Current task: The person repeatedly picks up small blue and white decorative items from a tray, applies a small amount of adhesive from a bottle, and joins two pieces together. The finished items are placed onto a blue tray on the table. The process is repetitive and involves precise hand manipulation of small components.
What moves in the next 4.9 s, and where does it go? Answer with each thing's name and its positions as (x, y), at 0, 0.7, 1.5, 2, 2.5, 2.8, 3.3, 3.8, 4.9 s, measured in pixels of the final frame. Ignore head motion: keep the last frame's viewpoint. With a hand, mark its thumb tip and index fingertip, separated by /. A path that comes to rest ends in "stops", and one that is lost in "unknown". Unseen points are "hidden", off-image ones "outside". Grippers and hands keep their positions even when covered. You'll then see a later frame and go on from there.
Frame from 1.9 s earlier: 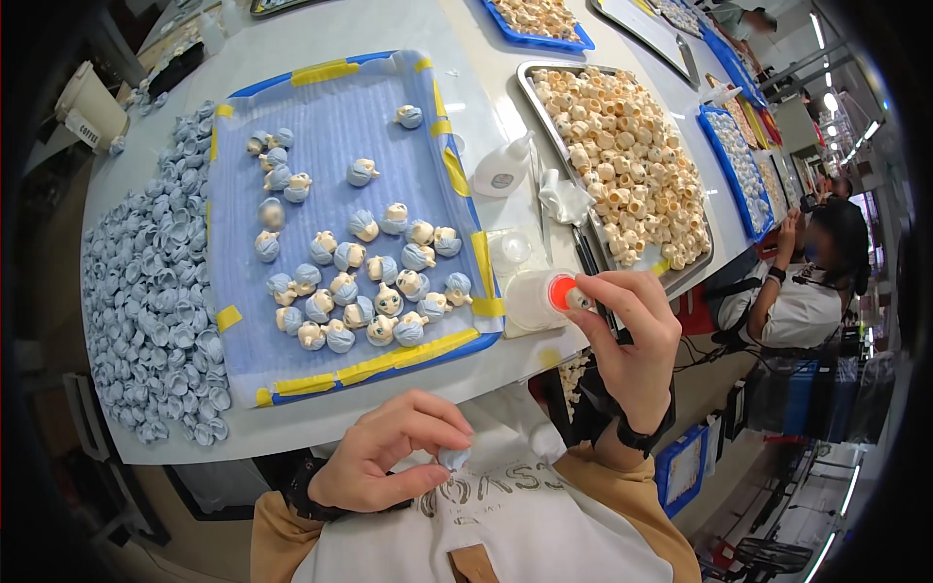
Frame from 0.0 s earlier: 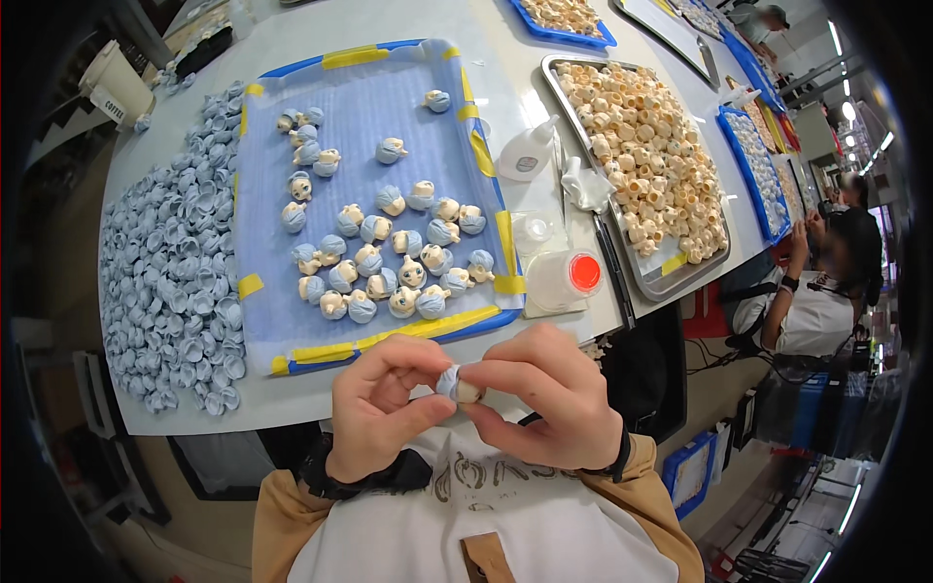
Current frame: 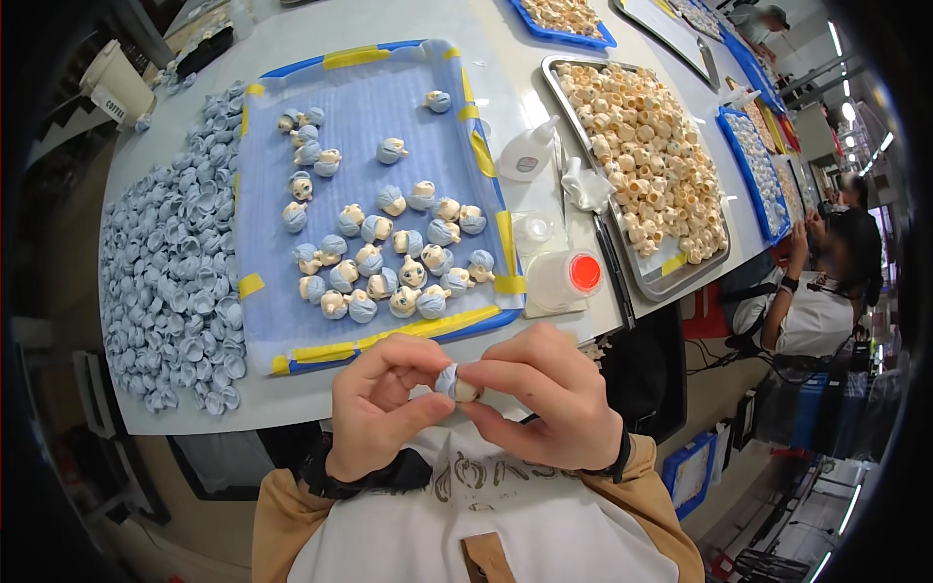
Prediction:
cream doll head: (466, 389) (462, 377) (452, 279) stops
light blue doll hair cap: (448, 382) (459, 383) (460, 281) stops
left hand: (446, 408)/(438, 358) (420, 382)/(418, 333) (251, 395)/(150, 379) (256, 392)/(163, 373) (234, 428)/(156, 399) (97, 160)/(107, 141) (258, 90)/(224, 89) (235, 106)/(234, 103) (337, 427)/(352, 406)
right hand: (477, 406)/(470, 369) (441, 406)/(452, 362) (466, 352)/(453, 299) (448, 371)/(432, 324) (427, 421)/(404, 391) (430, 433)/(409, 411) (434, 412)/(416, 388) (436, 428)/(422, 407) (695, 259)/(699, 251)

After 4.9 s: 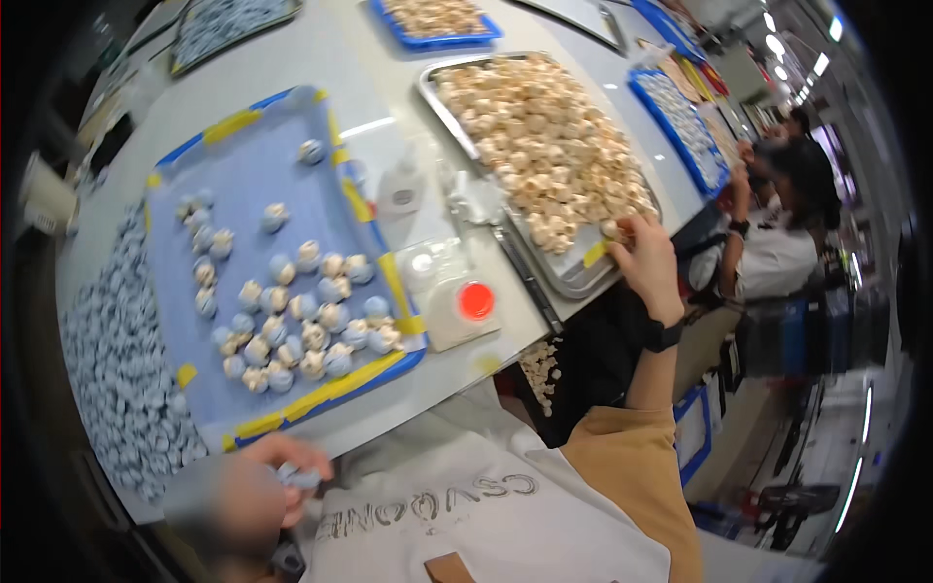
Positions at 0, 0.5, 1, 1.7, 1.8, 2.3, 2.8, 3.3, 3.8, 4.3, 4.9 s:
cream doll head: (611, 229) (544, 305) (383, 458) (498, 301) (494, 302) (499, 304) (364, 441) (375, 455) (361, 451) (237, 431) (211, 364)
light blue doll hair cap: hidden hidden (327, 454) (313, 453) (325, 457) (322, 450) (357, 433) (365, 444) (352, 444) (229, 423) (202, 368)
bunch of light blue hair caps: (299, 477) (294, 467) (297, 453) (270, 454) (275, 457) (269, 451) (298, 449) (317, 460) (310, 453) (213, 453) (262, 457)
left hand: (281, 492)/(291, 471) (312, 481)/(330, 462) (326, 464)/(354, 436) (291, 449)/(322, 429) (302, 455)/(334, 431) (295, 451)/(333, 430) (354, 449)/(357, 409) (376, 474)/(369, 426) (368, 466)/(356, 428) (236, 439)/(228, 416) (272, 496)/(291, 476)
right hand: (621, 238)/(625, 228) (508, 470)/(504, 458) (401, 474)/(380, 454) (504, 311)/(497, 283) (500, 310)/(492, 283) (507, 319)/(506, 295) (387, 454)/(368, 425) (387, 477)/(371, 442) (387, 488)/(338, 422) (647, 233)/(654, 220) (634, 275)/(646, 253)

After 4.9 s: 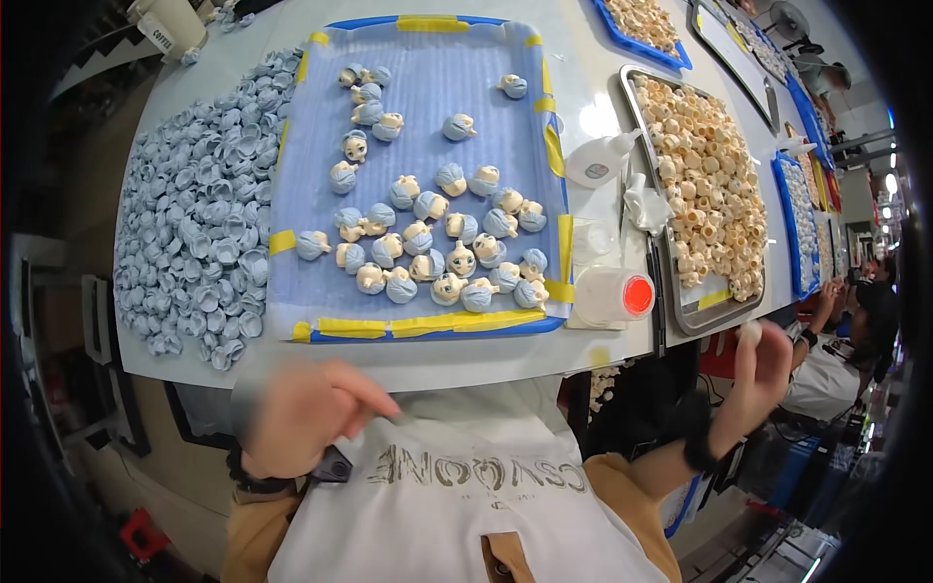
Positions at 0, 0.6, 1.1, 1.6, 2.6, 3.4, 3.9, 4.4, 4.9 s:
cream doll head: (749, 334) (706, 320) (650, 303) (653, 312) (509, 390) (451, 384) (330, 280) stops
light blue doll hair cap: hidden (451, 378) (479, 392) (476, 363) (495, 378) (447, 366) (332, 268) stops
cream doll head: hidden hidden hidden hidden hidden hidden (735, 280) (711, 388) (584, 416)
bunch of light blue hair caps: (347, 360) (428, 386) (432, 394) (424, 368) (436, 391) (403, 381) (281, 317) hidden hidden
left hand: (352, 409)/(378, 393) (453, 400)/(495, 353) (475, 406)/(494, 374) (464, 384)/(481, 341) (485, 392)/(503, 377) (455, 406)/(469, 362) (311, 302)/(299, 242) (428, 395)/(448, 414) (468, 409)/(500, 381)
right hand: (746, 337)/(760, 323) (626, 387)/(645, 368) (651, 319)/(659, 293) (649, 332)/(672, 305) (517, 423)/(521, 397) (738, 290)/(750, 278) (733, 289)/(741, 277) (702, 390)/(720, 384) (573, 429)/(603, 386)

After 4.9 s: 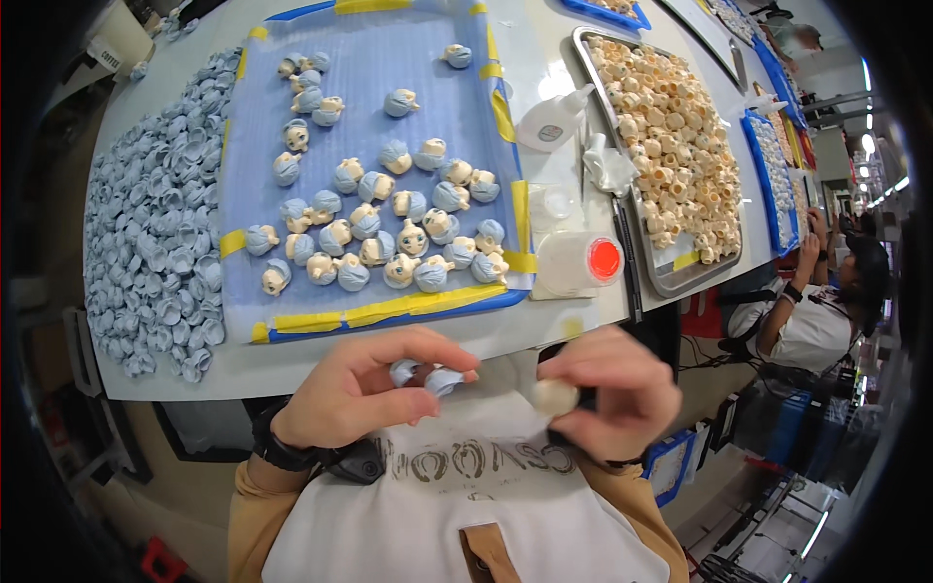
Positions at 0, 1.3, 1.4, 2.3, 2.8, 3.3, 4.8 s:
cream doll head: (554, 396) (612, 299) (544, 360) (436, 387) (235, 295) (263, 298) (263, 298)
light blue doll hair cap: (443, 380) (456, 361) (462, 362) (296, 325) (230, 305) (257, 289) (257, 289)
cream doll head: hidden hidden hidden hidden hidden (720, 250) (613, 270)
light blue doll hair cap: (404, 373) (404, 346) (404, 347) (380, 379) (374, 379) (366, 379) (427, 369)
left hand: (431, 400)/(463, 366) (437, 377)/(458, 327) (441, 380)/(458, 325) (421, 390)/(434, 351) (246, 318)/(230, 286) (351, 373)/(403, 375) (412, 396)/(421, 334)
right hand: (547, 410)/(571, 363) (609, 313)/(635, 291) (553, 372)/(568, 351) (442, 408)/(447, 357) (734, 276)/(750, 261) (718, 264)/(728, 251) (624, 285)/(624, 252)

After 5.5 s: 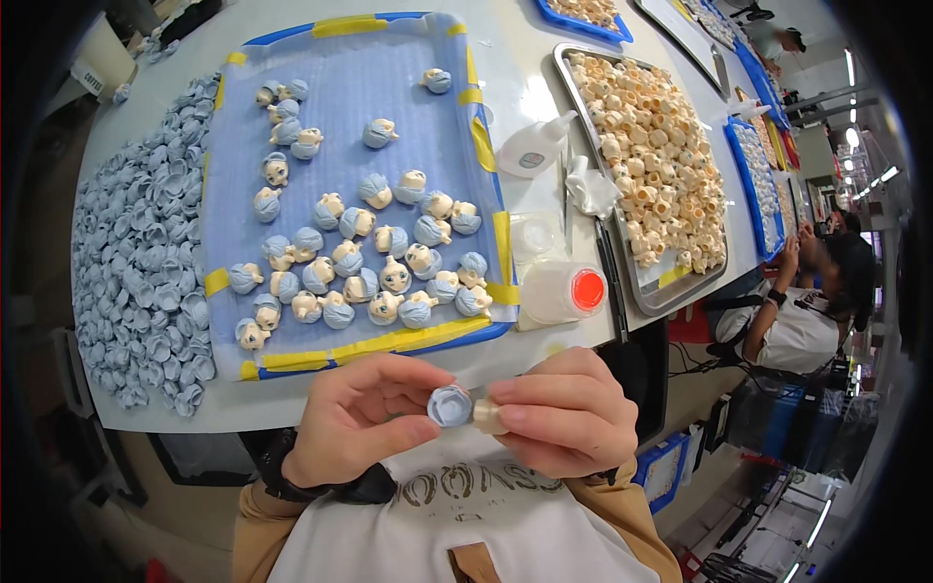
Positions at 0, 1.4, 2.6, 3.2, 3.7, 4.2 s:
cream doll head: (490, 415) (453, 321) stops
light blue doll hair cap: (449, 407) (443, 317) stops
cream doll head: hidden hidden (686, 267) (524, 417) (529, 415) (577, 371)
light blue doll hair cap: hidden hidden (129, 398) (422, 409) (379, 390) (355, 398)
bunch of light blue hair caps: hidden hidden (160, 435) (375, 414) (368, 416) (318, 409)
left hand: (429, 434)/(442, 375) (226, 384)/(165, 377) (124, 411)/(123, 383) (429, 437)/(431, 383) (355, 395)/(388, 355) (349, 410)/(370, 356)
right hand: (504, 424)/(500, 407) (468, 349)/(461, 291) (684, 265)/(693, 257) (520, 442)/(516, 399) (531, 434)/(532, 395) (570, 391)/(589, 353)

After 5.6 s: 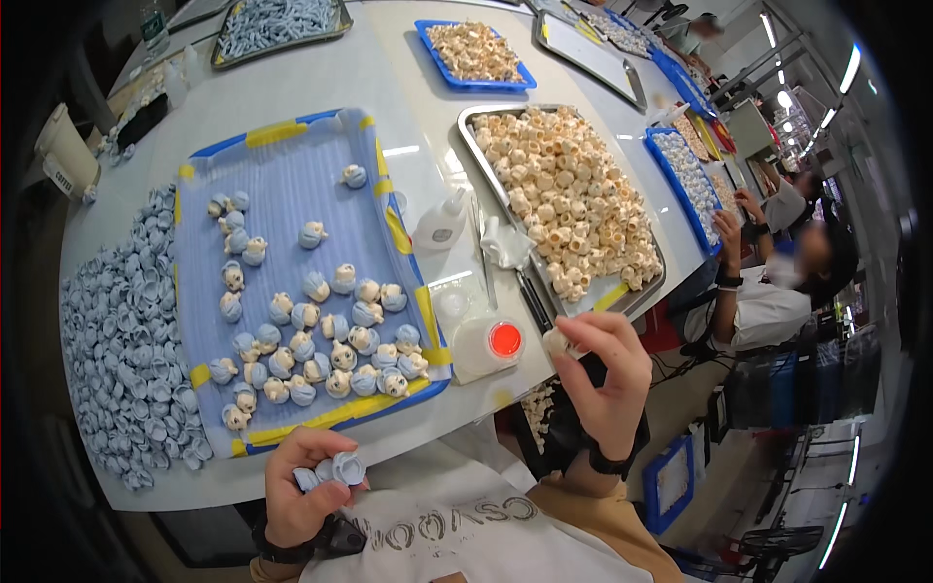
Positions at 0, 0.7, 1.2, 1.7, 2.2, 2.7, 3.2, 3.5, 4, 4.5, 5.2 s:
cream doll head: (557, 343) (517, 344) (515, 342) (474, 445) (408, 470) (407, 476) (394, 475) (383, 463) (339, 435) (292, 406) (292, 406)
light blue doll hair cap: (348, 468) (361, 462) (362, 464) (393, 459) (394, 466) (392, 477) (378, 468) (386, 474) (348, 442) (298, 413) (298, 413)
bunch of light blue hair caps: (315, 475) (325, 471) (325, 469) (350, 467) (355, 476) (352, 488) (342, 475) (334, 474) (226, 476) (278, 473) (347, 469)
left hand: (343, 489)/(342, 443) (355, 483)/(359, 440) (354, 482)/(360, 442) (397, 486)/(386, 437) (404, 491)/(391, 448) (410, 505)/(385, 466) (374, 482)/(384, 461) (365, 471)/(379, 476) (254, 480)/(253, 443) (291, 479)/(304, 437) (361, 477)/(374, 439)
right hand: (557, 357)/(565, 324) (527, 354)/(518, 328) (528, 352)/(520, 328) (479, 447)/(483, 427) (426, 481)/(411, 455) (430, 485)/(409, 463) (403, 508)/(388, 454) (376, 493)/(370, 452) (346, 457)/(326, 417) (613, 317)/(617, 297) (639, 278)/(644, 272)

